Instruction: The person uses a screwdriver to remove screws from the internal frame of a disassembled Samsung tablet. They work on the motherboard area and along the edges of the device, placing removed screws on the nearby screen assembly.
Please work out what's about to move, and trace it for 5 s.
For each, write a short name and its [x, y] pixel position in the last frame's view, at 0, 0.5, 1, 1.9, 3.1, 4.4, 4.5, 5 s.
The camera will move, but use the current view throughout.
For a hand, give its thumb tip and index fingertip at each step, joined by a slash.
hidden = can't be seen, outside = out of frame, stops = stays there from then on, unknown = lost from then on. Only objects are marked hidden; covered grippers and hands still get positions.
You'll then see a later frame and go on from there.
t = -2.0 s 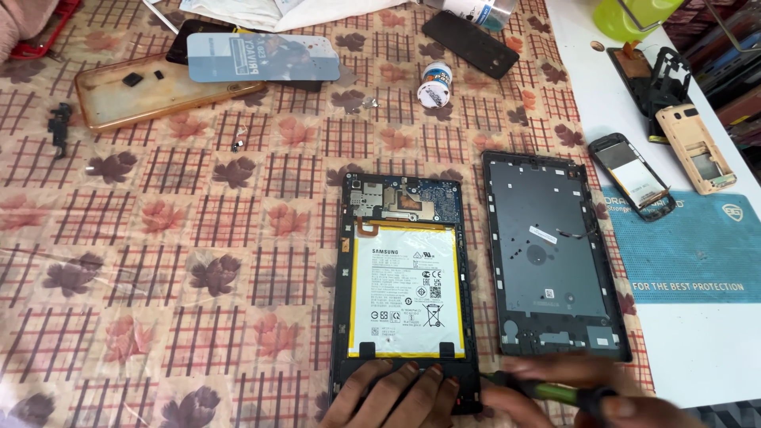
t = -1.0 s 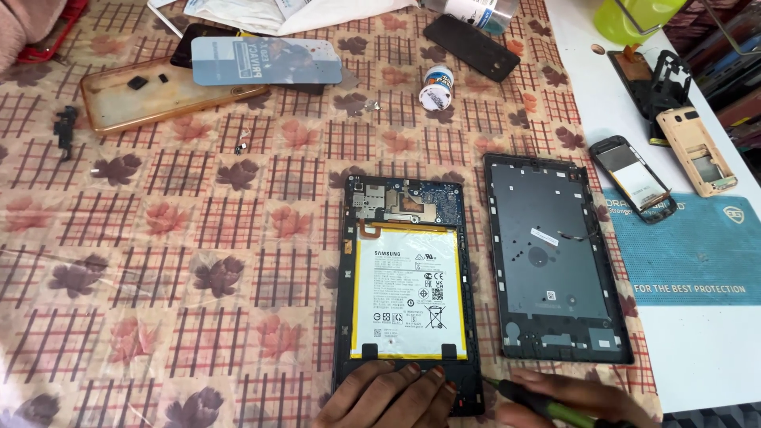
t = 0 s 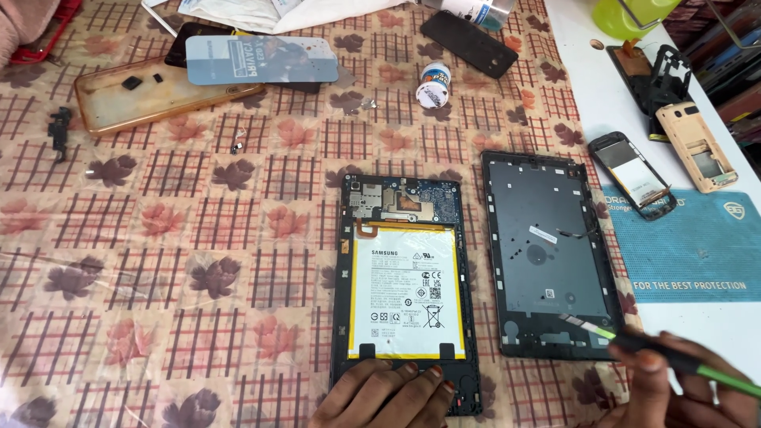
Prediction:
black and green precision screwdriver: [678, 358] [659, 351] [652, 343] [565, 381] [569, 386] [532, 402] [532, 421] [531, 416]
right hand: [631, 351]/[653, 332] [615, 339]/[651, 338] [613, 337]/[649, 333] [537, 371]/[545, 358] [538, 373]/[556, 363] [543, 385]/[509, 379] [497, 400]/[499, 383] [553, 411]/[518, 392]

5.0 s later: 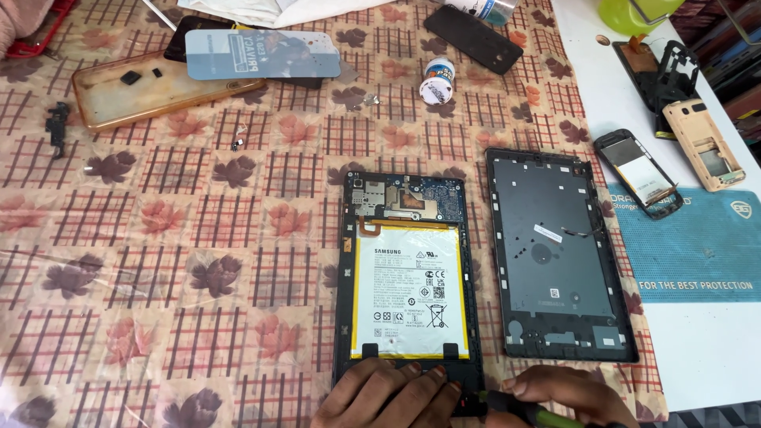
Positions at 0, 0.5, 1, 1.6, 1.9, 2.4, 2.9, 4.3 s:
black and green precision screwdriver: [537, 415] [529, 419] [553, 398] [533, 421] [560, 407] [532, 417] [505, 409] [611, 291]
left hand: [449, 404]/[450, 390] [446, 402]/[447, 392] [439, 399]/[444, 393] [371, 405]/[373, 389] [366, 404]/[374, 389] [371, 400]/[370, 396] [372, 397]/[371, 398] [417, 410]/[402, 390]
right hand: [560, 410]/[524, 391] [551, 419]/[514, 397] [569, 421]/[547, 394] [553, 414]/[533, 376] [573, 409]/[549, 374] [530, 414]/[507, 391] [553, 415]/[530, 390] [613, 300]/[705, 323]

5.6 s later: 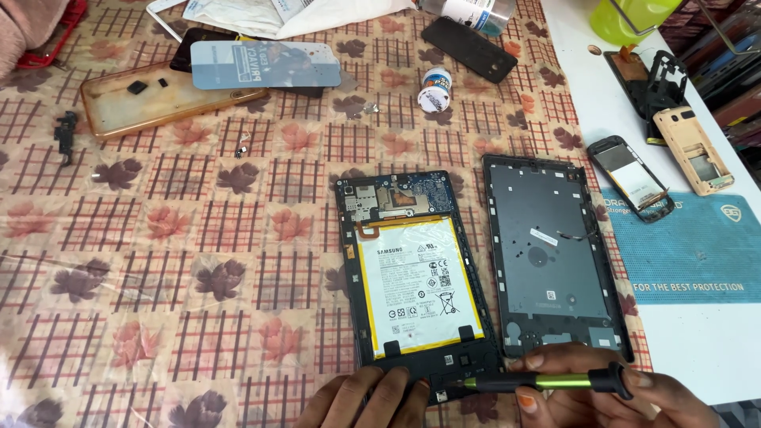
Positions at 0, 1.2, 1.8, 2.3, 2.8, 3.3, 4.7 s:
black and green precision screwdriver: [541, 382] [540, 382] [543, 387] [543, 394] [549, 402] [547, 403] [495, 391]
right hand: [624, 359]/[554, 364] [622, 358]/[549, 362] [619, 367]/[551, 370] [580, 406]/[553, 374] [552, 411]/[550, 386] [551, 390]/[546, 367] [495, 417]/[525, 390]

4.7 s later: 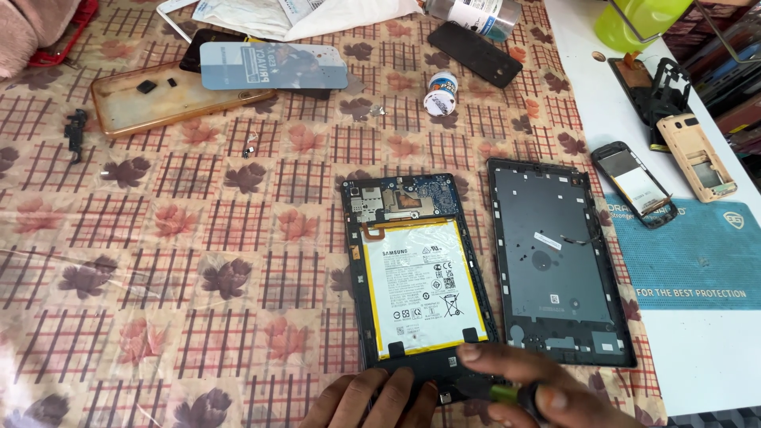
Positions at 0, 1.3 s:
right hand: [499, 418]/[530, 391] [478, 420]/[492, 383]

